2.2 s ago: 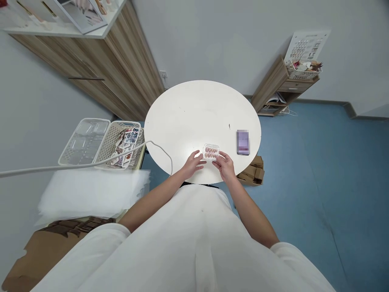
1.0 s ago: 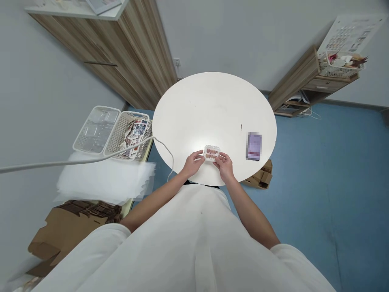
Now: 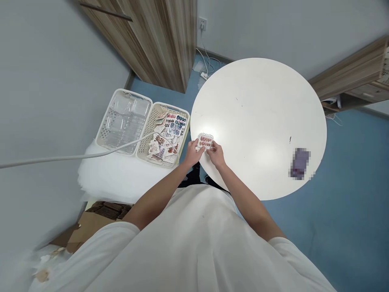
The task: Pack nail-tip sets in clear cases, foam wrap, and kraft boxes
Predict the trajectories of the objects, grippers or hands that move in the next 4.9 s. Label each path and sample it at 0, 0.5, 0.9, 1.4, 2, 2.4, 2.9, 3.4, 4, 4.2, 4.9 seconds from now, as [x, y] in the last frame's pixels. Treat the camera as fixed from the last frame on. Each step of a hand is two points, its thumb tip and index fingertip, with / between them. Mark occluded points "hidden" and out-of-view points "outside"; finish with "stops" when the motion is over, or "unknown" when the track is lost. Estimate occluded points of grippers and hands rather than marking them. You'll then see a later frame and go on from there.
clear case of pink nail tips: [205, 142] [203, 136] stops
white foam wrap sheet: [125, 178] [125, 178] [125, 178] [125, 178] [125, 178] [125, 178] [125, 178] [125, 178] [128, 174] [131, 173] [184, 164]
left hand: [204, 147]/[199, 139] [203, 143]/[197, 134] [203, 146]/[195, 134] [197, 166]/[191, 158] [164, 196]/[159, 191] [154, 204]/[149, 198] [148, 183]/[148, 178] [145, 180]/[150, 180] [141, 184]/[146, 182] [141, 187]/[141, 184] [176, 187]/[166, 177]
right hand: [207, 151]/[210, 142] [205, 146]/[210, 136] [203, 147]/[210, 135] [210, 161]/[214, 146] [181, 185]/[176, 178] [168, 193]/[165, 183] [154, 178]/[152, 165] [160, 190]/[147, 182] [142, 182]/[138, 177] [148, 177]/[142, 174] [199, 179]/[195, 170]

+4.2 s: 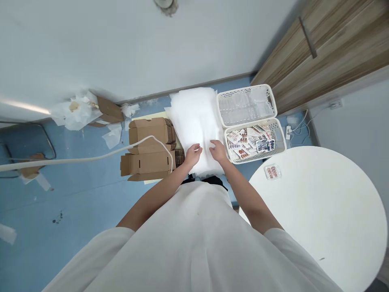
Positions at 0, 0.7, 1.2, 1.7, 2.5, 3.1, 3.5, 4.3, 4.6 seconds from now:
clear case of pink nail tips: [272, 172] [272, 172] [272, 172] [272, 172] [272, 172] [272, 172] [271, 172] [273, 233] [265, 237]
white foam wrap sheet: [199, 131] [238, 170] [263, 209] [260, 215] [253, 202] stops
left hand: [201, 149]/[200, 145] [222, 178]/[220, 163] [248, 205]/[256, 195] [257, 214]/[266, 210] [257, 222]/[264, 216] [261, 196]/[267, 183] [261, 169]/[265, 163] [261, 223]/[267, 225] [254, 229]/[260, 231]
right hand: [211, 148]/[209, 141] [256, 199]/[257, 189] [273, 243]/[282, 239] [267, 241]/[283, 242] [268, 239]/[277, 236] [272, 220]/[281, 217] [270, 180]/[272, 177] [269, 245]/[275, 238] [263, 250]/[265, 240]

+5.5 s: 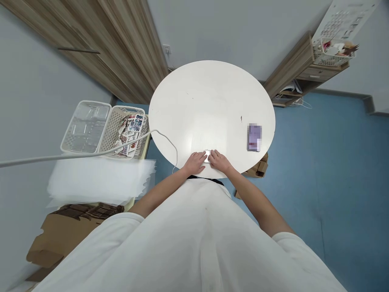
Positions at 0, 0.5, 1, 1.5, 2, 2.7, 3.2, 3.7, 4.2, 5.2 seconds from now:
left hand: [204, 167]/[208, 158] [202, 162]/[208, 157] [201, 161]/[204, 158] [202, 146]/[204, 144] [204, 157]/[211, 144] [204, 164]/[209, 150] [202, 169]/[210, 156] [202, 163]/[207, 153] [203, 145]/[202, 147] [203, 149]/[209, 142]
right hand: [212, 162]/[209, 159] [209, 168]/[208, 157] [214, 163]/[211, 158] [216, 148]/[212, 146] [216, 145]/[213, 146] [206, 159]/[207, 153] [211, 162]/[213, 153] [208, 163]/[209, 153] [213, 145]/[212, 143] [217, 145]/[223, 139]

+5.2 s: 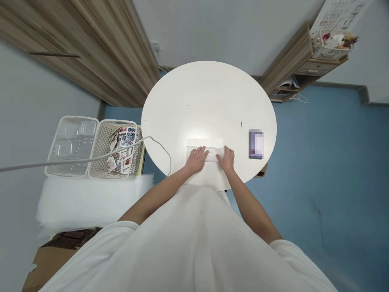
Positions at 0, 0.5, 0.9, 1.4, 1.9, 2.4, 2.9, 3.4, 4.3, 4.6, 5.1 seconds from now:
white foam wrap sheet: [205, 152] [201, 162] [195, 161] [195, 161] [192, 159] [198, 159] [198, 161] [199, 162] [202, 165] [202, 163] [202, 162]
left hand: [203, 161]/[208, 152] [199, 172]/[204, 163] [195, 173]/[201, 161] [194, 177]/[204, 168] [185, 166]/[176, 159] [196, 169]/[198, 170] [196, 173]/[198, 167] [198, 174]/[201, 164] [197, 169]/[198, 164] [195, 166]/[195, 158] [196, 168]/[192, 160]
right hand: [218, 155]/[223, 147] [213, 167]/[216, 167] [202, 170]/[202, 166] [204, 172]/[204, 160] [197, 171]/[200, 159] [197, 170]/[200, 159] [201, 164]/[201, 158] [200, 176]/[198, 162] [205, 167]/[206, 168] [208, 162]/[210, 153] [206, 177]/[207, 164]

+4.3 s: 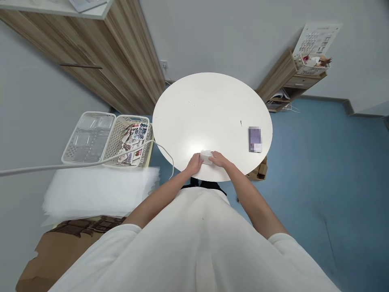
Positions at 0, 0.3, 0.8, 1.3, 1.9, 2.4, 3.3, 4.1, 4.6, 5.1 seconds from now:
white foam wrap sheet: [206, 157] [206, 155] [207, 154] [206, 154] [186, 145] [167, 132] stops
kraft cardboard box blank: [58, 254] [58, 254] [58, 254] [58, 254] [58, 254] [58, 254] [58, 254] [58, 254] [58, 254] [71, 272]
left hand: [202, 160]/[203, 156] [200, 158]/[199, 152] [201, 160]/[197, 153] [201, 160]/[198, 155] [182, 152]/[181, 147] [165, 141]/[163, 136] [167, 149]/[158, 140] [135, 202]/[131, 197] [115, 259]/[106, 261] [105, 266]/[114, 261]
right hand: [209, 158]/[210, 160] [211, 154]/[214, 146] [211, 167]/[211, 156] [212, 162]/[211, 156] [191, 153]/[191, 147] [169, 142]/[173, 136] [171, 147]/[176, 137] [151, 194]/[148, 193] [110, 236]/[102, 227] [102, 240]/[98, 236]

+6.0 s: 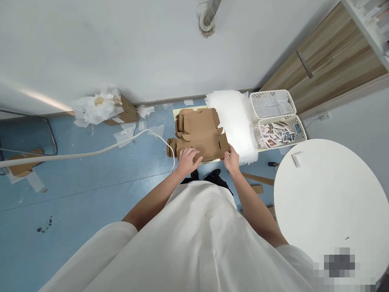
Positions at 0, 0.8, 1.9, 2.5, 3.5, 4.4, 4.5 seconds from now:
kraft cardboard box blank: [202, 137] [257, 149] [313, 206] [316, 205] [312, 204] [304, 205] [302, 203]
left hand: [202, 159]/[202, 156] [231, 156]/[231, 151] [293, 187]/[295, 182] [284, 206]/[290, 204] [289, 202]/[306, 200] [276, 195]/[299, 188] [276, 188]/[292, 176]
right hand: [225, 152]/[227, 143] [274, 178]/[278, 171] [309, 235]/[308, 231] [312, 237]/[319, 243] [327, 222]/[319, 217] [282, 213]/[303, 210] [282, 213]/[303, 210]

